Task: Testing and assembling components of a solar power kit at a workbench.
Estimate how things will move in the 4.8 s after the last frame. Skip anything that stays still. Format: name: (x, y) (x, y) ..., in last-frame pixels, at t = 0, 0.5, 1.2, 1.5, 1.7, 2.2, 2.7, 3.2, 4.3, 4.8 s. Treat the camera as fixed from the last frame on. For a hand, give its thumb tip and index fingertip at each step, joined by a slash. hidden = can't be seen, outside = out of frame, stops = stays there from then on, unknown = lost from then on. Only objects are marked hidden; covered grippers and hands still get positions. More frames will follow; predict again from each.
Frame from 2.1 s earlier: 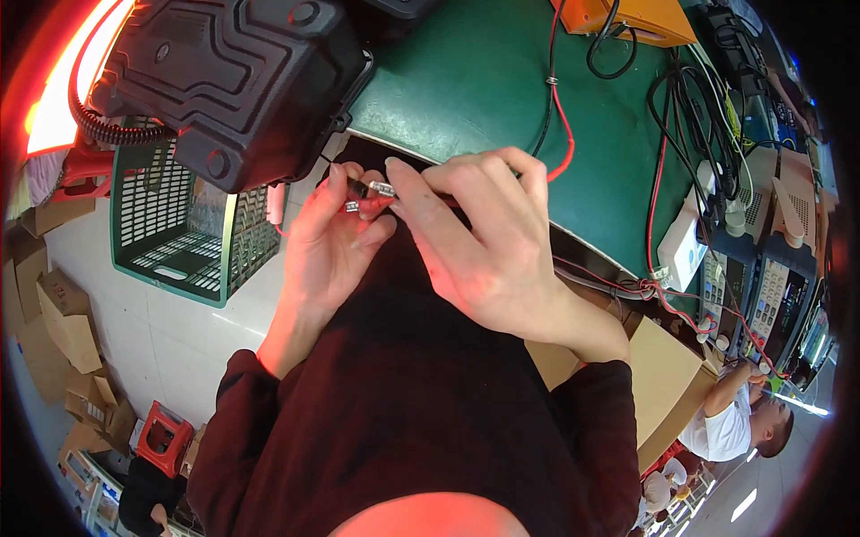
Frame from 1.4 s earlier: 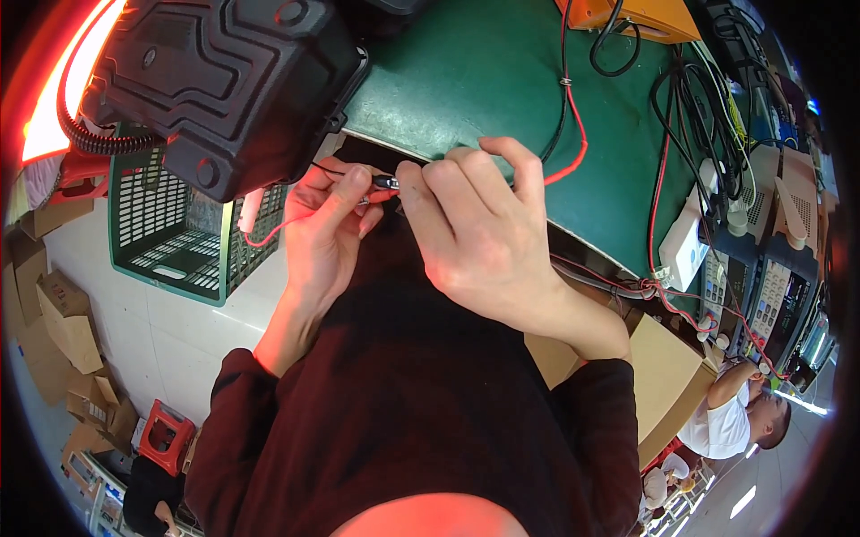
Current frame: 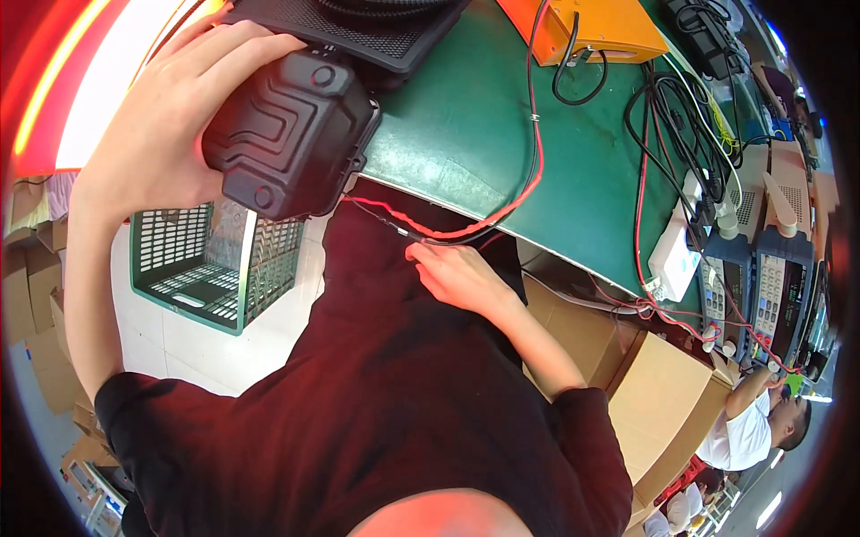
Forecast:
black plastic case with solar panel lid: (285, 121) (389, 85) (384, 64) (392, 57) (411, 58) (441, 56) (418, 41) (394, 48) (363, 46) (367, 50)
thin red probe wire: (551, 286) (551, 286) (584, 304) (564, 293) (548, 276) (543, 273) (628, 303) (486, 236) (538, 261) (615, 303)
left hand: (217, 139)/(294, 40) (413, 91)/outside (308, 144)/outside (337, 91)/outside (339, 113)/(293, 69) (326, 129)/(295, 91) (361, 105)/(350, 0) (343, 128)/(318, 25) (316, 118)/(297, 31) (341, 128)/(315, 26)
right hand: (426, 269)/(415, 256) (422, 304)/(395, 285) (415, 177)/(418, 144) (404, 164)/(406, 146) (380, 166)/(376, 147) (381, 178)/(365, 150) (385, 183)/(384, 160) outside (318, 166)/(340, 159) (389, 307)/(415, 258)

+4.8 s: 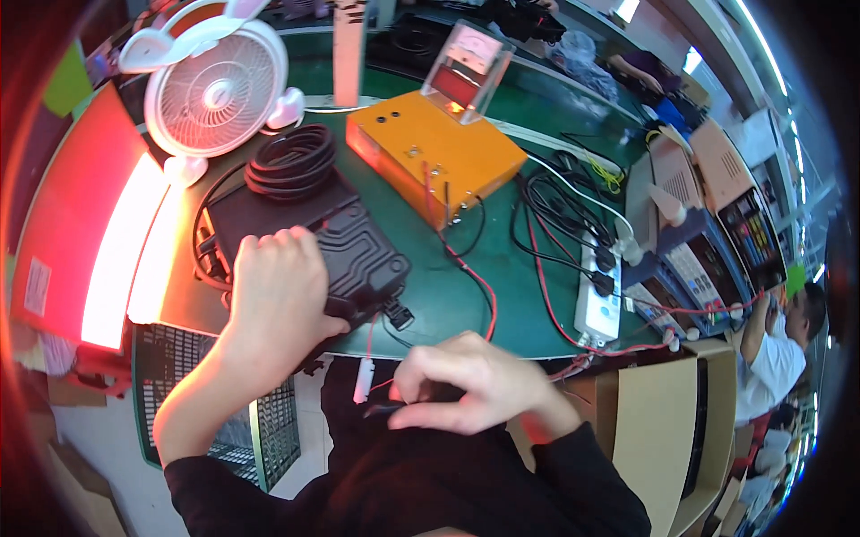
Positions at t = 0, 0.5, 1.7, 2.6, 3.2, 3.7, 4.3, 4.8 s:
black plastic case with solar panel lid: (336, 262) (317, 271) (317, 271) (317, 271) (315, 261) (314, 267) stops
coiled black corrugated cable: (290, 161) (307, 158) (458, 88) (477, 96) (448, 102) (431, 107) (459, 97) (459, 97)
thin red probe wire: (564, 372) (537, 370) stops
left hand: (330, 320)/(297, 248) (341, 351)/(270, 292) (422, 121)/(392, 38) outside/(438, 3) (345, 166)/(335, 158) stops
right hand: (401, 428)/(408, 395) (326, 139)/(362, 129) (466, 52)/(453, 45) (442, 69)/(429, 61) (398, 86)/(403, 83) (409, 91)/(405, 89) (400, 172)/(413, 132) (417, 146)/(420, 127)

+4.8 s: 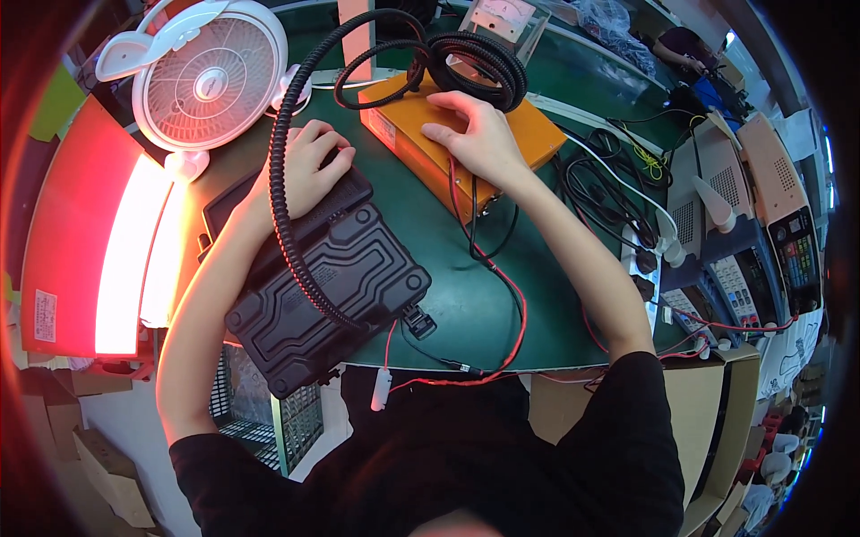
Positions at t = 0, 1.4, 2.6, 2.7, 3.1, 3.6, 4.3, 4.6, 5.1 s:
black plastic case with solar panel lid: (317, 279) (317, 279) (317, 279) (317, 279) (304, 276) (321, 274) (188, 322) (175, 277) (158, 275)
coiled black corrugated cable: (477, 71) (477, 71) (386, 82) (360, 81) (325, 109) stops
right hand: (426, 127)/(429, 104) (433, 136)/(427, 118) (345, 106)/(353, 117) (335, 127)/(360, 116) (356, 86)/(370, 65) (450, 198)/(451, 137) (448, 194)/(453, 132) (451, 189)/(452, 131) (442, 201)/(454, 130)

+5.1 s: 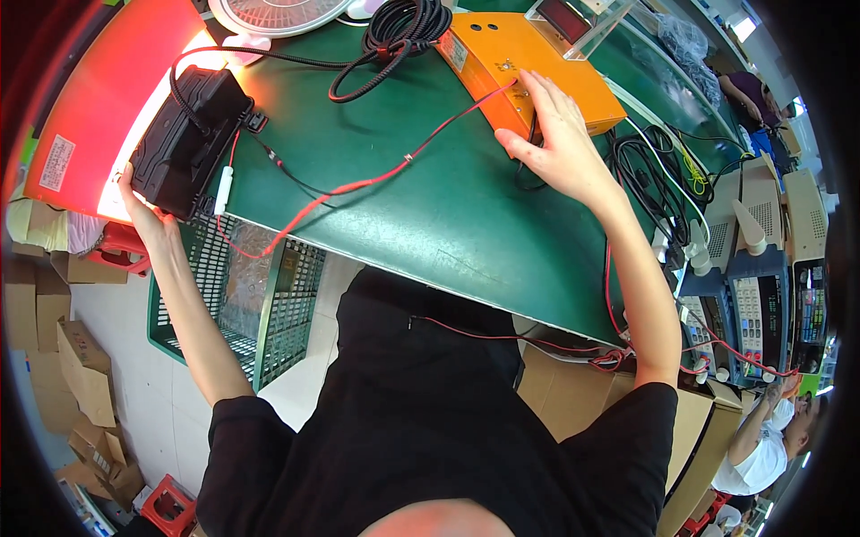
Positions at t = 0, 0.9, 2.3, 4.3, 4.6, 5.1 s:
black plastic case with solar panel lid: (188, 141) (193, 123) (223, 27) (382, 3) (349, 37) (366, 118)
coiled black corrugated cable: (406, 27) (406, 27) (406, 27) outside (306, 46) (306, 46)
left hand: (126, 164)/(135, 159) (126, 148)/(129, 141) unknown
right hand: (500, 131)/(527, 73) (475, 120)/(508, 70) (332, 105)/(365, 26) (375, 11)/outside (437, 101)/outside (489, 83)/(482, 51)

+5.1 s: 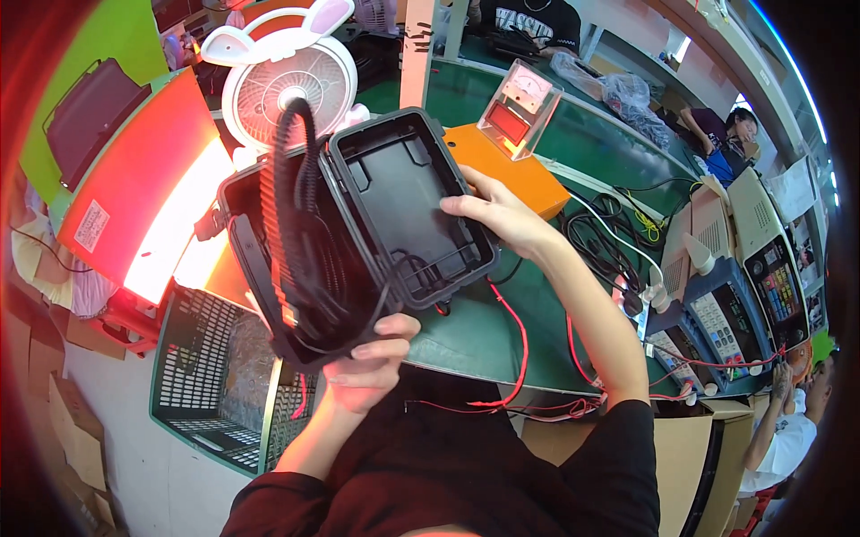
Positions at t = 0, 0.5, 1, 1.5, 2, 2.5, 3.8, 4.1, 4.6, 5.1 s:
black plastic case with solar panel lid: (352, 235) (319, 196) (368, 170) (452, 100) (544, 9) (401, 45) hidden hidden hidden hidden
black plastic case with solar panel lid: hidden hidden hidden hidden hidden hidden hidden (618, 102) (758, 153) (447, 218)
left hand: (356, 303)/(381, 306) (175, 290)/(228, 214) (408, 270)/(303, 197) (470, 206)/(441, 142) (411, 184)/(392, 138) (412, 195)/(397, 144) (400, 195)/(386, 148) (406, 194)/(394, 147) (429, 185)/(434, 159) (286, 160)/(361, 143)
right hand: (442, 200)/(438, 168) (435, 106)/(445, 85) (402, 214)/outside (495, 136)/outside (559, 7)/outside (419, 68)/(403, 27) (540, 131)/(552, 117) (628, 93)/(641, 94) (777, 219)/(762, 201) (568, 186)/(528, 183)

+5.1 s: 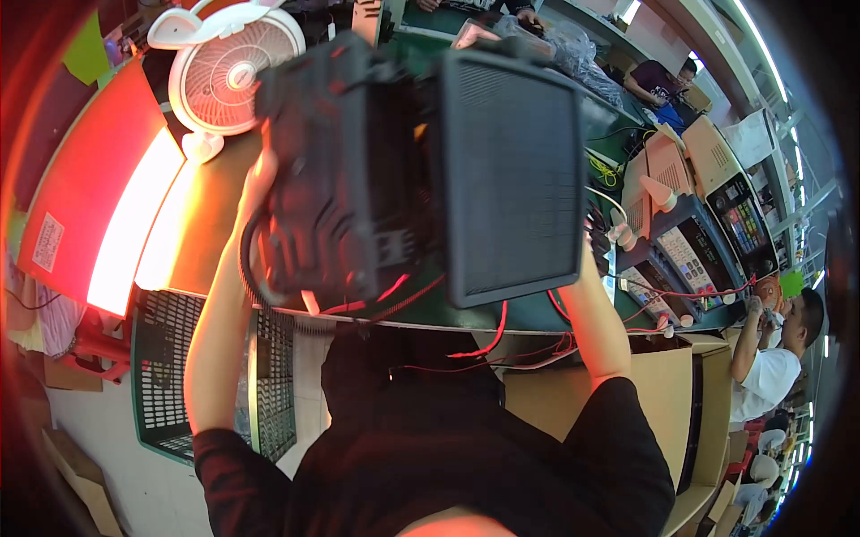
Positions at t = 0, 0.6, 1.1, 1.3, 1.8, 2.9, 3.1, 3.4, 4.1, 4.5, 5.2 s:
black plastic case with solar panel lid: (417, 175) (289, 201) (260, 227) (251, 259) (278, 257) (301, 254) (298, 264) stops
coiled black corrugated cable: hidden (471, 188) (528, 165) (527, 152) (306, 157) (344, 192) stops
red and black test leads: (503, 320) (503, 320) (503, 320) (503, 320) (503, 320) (503, 320) (483, 318) (466, 325) (473, 318) (463, 289) (464, 294)
left hand: (252, 125)/(330, 101) (178, 246)/(215, 201) (157, 279)/(181, 250) (148, 306)/(170, 262) (193, 250)/(231, 231) (271, 348)/(239, 312) (273, 352)/(251, 324) (301, 360)/(298, 346) (359, 352)/(372, 345) (347, 353)/(368, 338) (341, 333)/(366, 337)
right hand: (540, 132)/(498, 133) (549, 152)/(473, 148) (514, 192)/(516, 145) (569, 164)/(532, 121) (318, 214)/(318, 159) (512, 296)/(477, 280) (483, 333)/(490, 317) (442, 379)/(455, 375) (424, 372)/(416, 352) (405, 357)/(395, 343) (402, 352)/(391, 330)

